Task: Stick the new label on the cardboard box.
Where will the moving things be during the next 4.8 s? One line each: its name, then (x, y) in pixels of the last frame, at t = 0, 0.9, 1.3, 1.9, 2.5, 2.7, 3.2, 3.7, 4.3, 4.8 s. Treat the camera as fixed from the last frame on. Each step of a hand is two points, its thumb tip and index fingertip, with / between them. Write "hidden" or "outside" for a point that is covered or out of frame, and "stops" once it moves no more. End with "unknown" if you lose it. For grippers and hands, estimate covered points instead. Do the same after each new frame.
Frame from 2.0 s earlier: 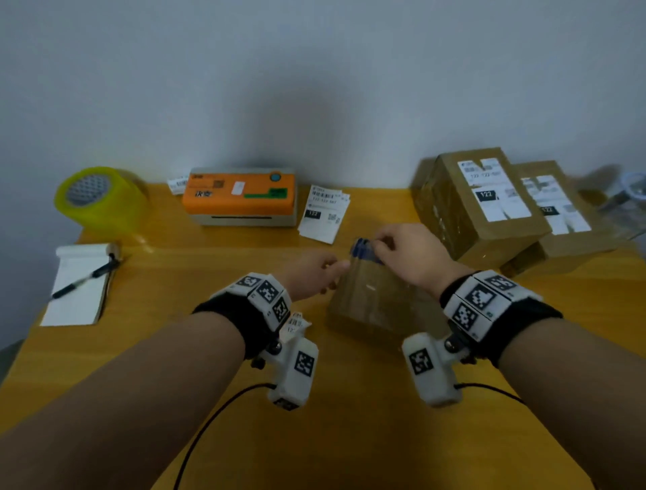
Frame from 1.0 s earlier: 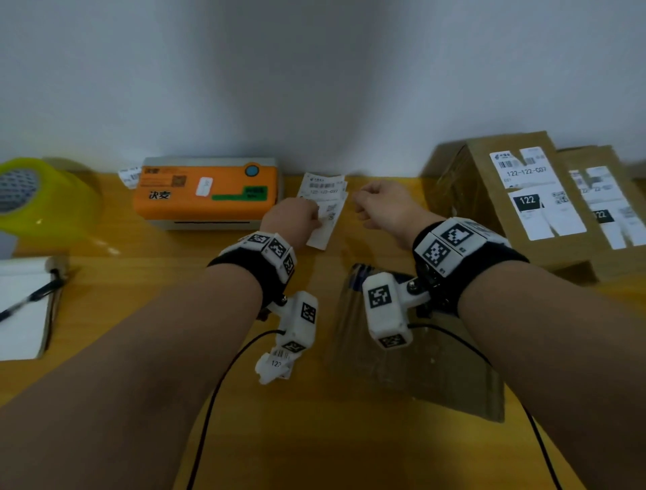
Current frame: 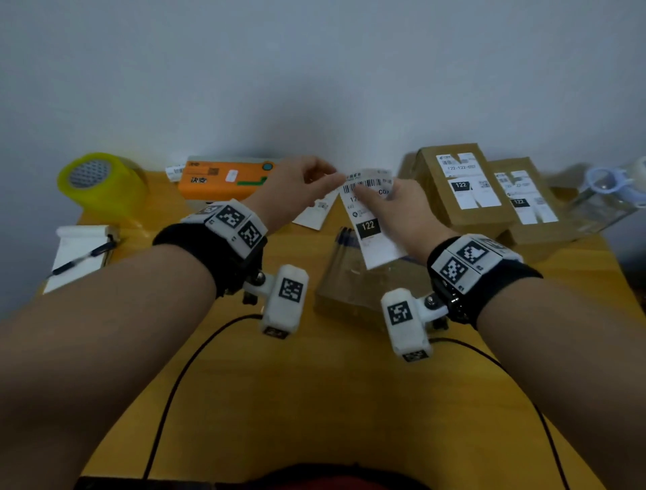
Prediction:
white shipping label: (371, 218) (376, 227) (362, 208) (369, 213) (368, 222) (361, 210) (347, 188) (374, 250) stops
left hand: (341, 173)/(338, 172) (347, 202)/(348, 212) (358, 184)/(363, 189) (362, 189)/(360, 188) (346, 188)/(349, 194) (322, 180)/(325, 186) (295, 188)/(293, 190) (347, 204)/(347, 206) (344, 218)/(346, 224) (349, 221)/(352, 231)
right hand: (357, 185)/(354, 194) (383, 206)/(397, 187) (369, 195)/(365, 178) (365, 191)/(360, 180) (374, 192)/(383, 172) (373, 214)/(369, 218) (383, 207)/(385, 208) (369, 203)/(363, 203) (367, 208)/(361, 210) (367, 209)/(361, 207)

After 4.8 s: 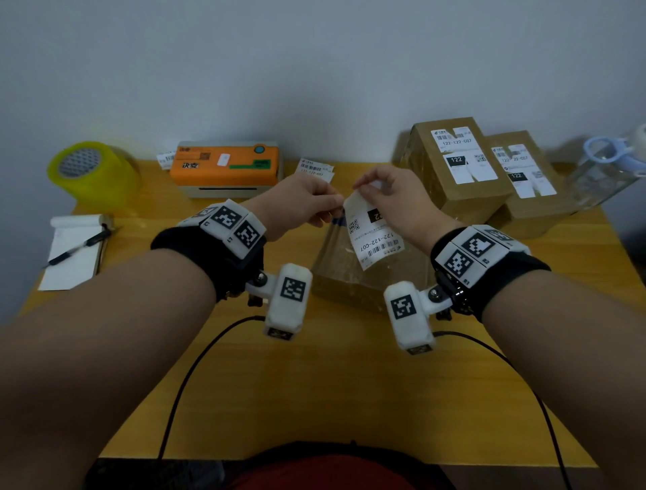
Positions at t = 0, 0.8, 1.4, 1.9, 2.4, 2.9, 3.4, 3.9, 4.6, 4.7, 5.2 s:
white shipping label: (371, 228) (346, 208) (341, 215) (342, 217) (347, 207) (337, 199) (334, 201) (337, 215) (330, 215) (331, 213) (333, 199)
left hand: (341, 198)/(345, 208) (341, 177)/(349, 188) (340, 181)/(346, 191) (340, 180)/(347, 190) (347, 182)/(347, 191) (325, 188)/(326, 193) (330, 172)/(336, 184) (342, 190)/(332, 202) (341, 183)/(332, 196) (339, 178)/(330, 193) (332, 170)/(324, 184)
right hand: (360, 185)/(354, 183) (352, 182)/(342, 178) (345, 187)/(339, 182) (348, 184)/(344, 187) (349, 179)/(345, 183) (361, 174)/(353, 178) (349, 179)/(337, 180) (337, 179)/(332, 186) (341, 179)/(336, 183) (339, 179)/(333, 184) (349, 160)/(334, 175)

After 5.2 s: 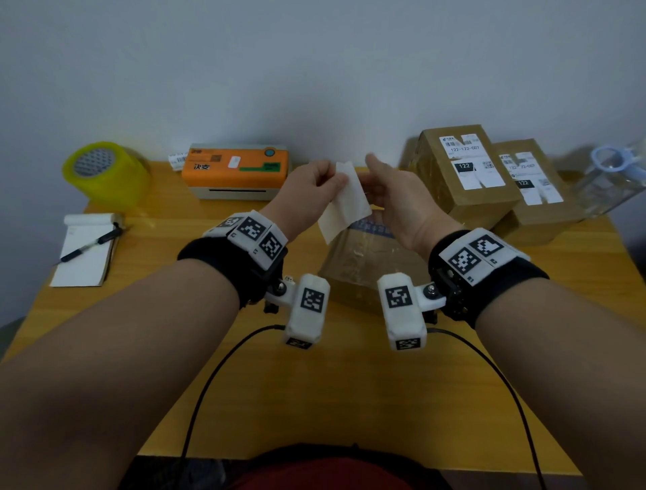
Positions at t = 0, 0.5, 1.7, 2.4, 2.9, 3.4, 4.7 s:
white shipping label: (344, 202) (353, 185) (364, 185) (362, 185) (362, 184) (351, 183) (335, 196)
label backing paper: hidden (332, 210) (321, 189) (304, 191) (292, 197) (279, 202) (272, 268)
left hand: (344, 173)/(336, 187) (340, 166)/(346, 177) (310, 171)/(311, 182) (285, 179)/(287, 192) (266, 188)/(262, 201) (245, 201)/(245, 212) (270, 195)/(285, 230)
right hand: (361, 164)/(345, 179) (362, 168)/(354, 176) (387, 174)/(385, 182) (394, 170)/(395, 184) (397, 168)/(395, 181) (388, 164)/(385, 173) (363, 187)/(371, 186)

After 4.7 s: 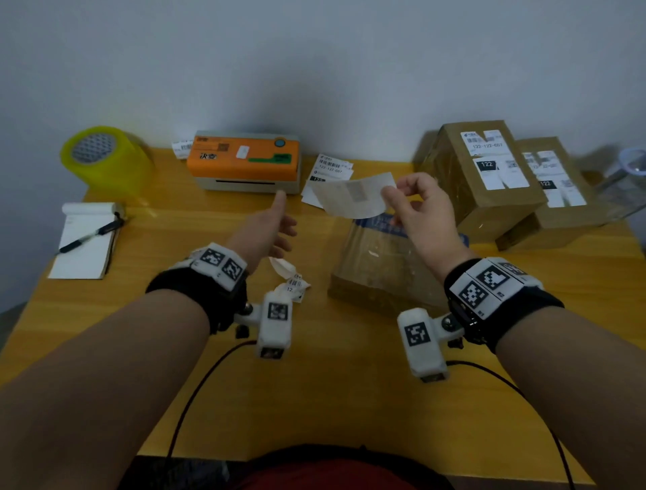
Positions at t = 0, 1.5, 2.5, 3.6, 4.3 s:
white shipping label: (353, 195) (454, 247) (435, 261) (431, 266) (419, 255)
left hand: (284, 191)/(297, 228) (383, 228)/(379, 237) (383, 244)/(366, 249) (382, 247)/(369, 253) (372, 234)/(362, 244)
right hand: (384, 186)/(392, 185) (451, 242)/(465, 221) (445, 254)/(460, 234) (384, 267)/(409, 233) (355, 275)/(373, 232)

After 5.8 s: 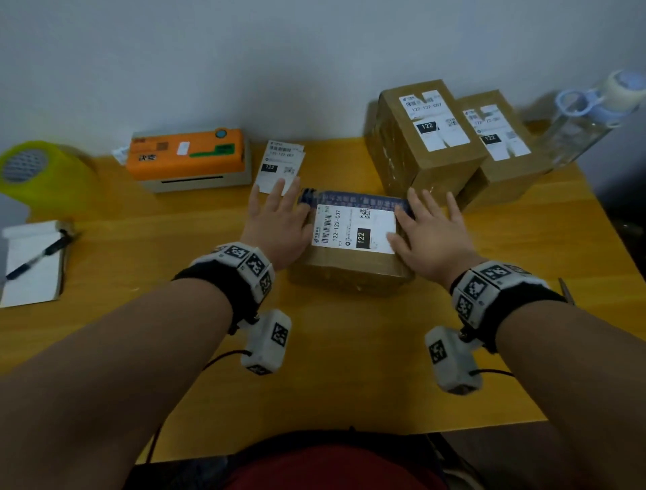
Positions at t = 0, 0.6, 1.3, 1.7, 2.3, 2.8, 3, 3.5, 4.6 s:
cardboard box with blue tape: (353, 238) (353, 238) (353, 238) (353, 238) (353, 238) (353, 238) (353, 238) (339, 235) (101, 414)
white shipping label: (353, 228) (353, 228) (353, 228) (353, 228) (353, 228) (353, 228) (353, 228) (355, 228) (104, 445)
left hand: (317, 218)/(314, 198) (340, 241)/(303, 195) (351, 211)/(292, 189) (309, 189)/(299, 192) (355, 254)/(335, 202) (345, 251)/(313, 198) (336, 270)/(295, 199) (313, 224)/(294, 237) (69, 346)/(43, 320)
right hand: (388, 229)/(395, 199) (363, 240)/(412, 198) (354, 208)/(403, 193) (382, 200)/(406, 196) (337, 240)/(339, 195) (323, 229)/(321, 197) (336, 234)/(346, 191) (353, 215)/(362, 217) (129, 325)/(166, 279)

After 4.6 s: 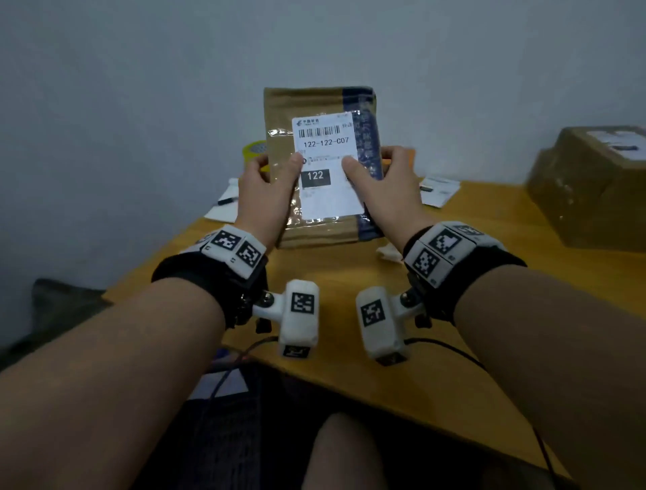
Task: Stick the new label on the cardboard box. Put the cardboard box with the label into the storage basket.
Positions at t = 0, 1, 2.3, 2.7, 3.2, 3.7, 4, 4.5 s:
cardboard box with blue tape: (323, 165) (105, 425) (181, 447) (176, 441) (166, 441) (170, 442) (170, 442) hidden
white shipping label: (327, 166) (97, 430) (190, 449) (187, 439) (177, 439) (169, 461) outside hidden
left hand: (302, 152)/(279, 156) (88, 417)/(89, 424) (173, 485)/outside (180, 458)/(182, 472) (165, 455)/(169, 460) (95, 379)/(96, 372) (118, 291)/(116, 281) (523, 182)/(516, 174)
right hand: (343, 155)/(370, 152) (148, 419)/(174, 388) (204, 443)/(215, 442) (201, 444)/(211, 445) (195, 425)/(203, 424) (139, 380)/(158, 383) (187, 291)/(197, 293) (567, 191)/(553, 198)

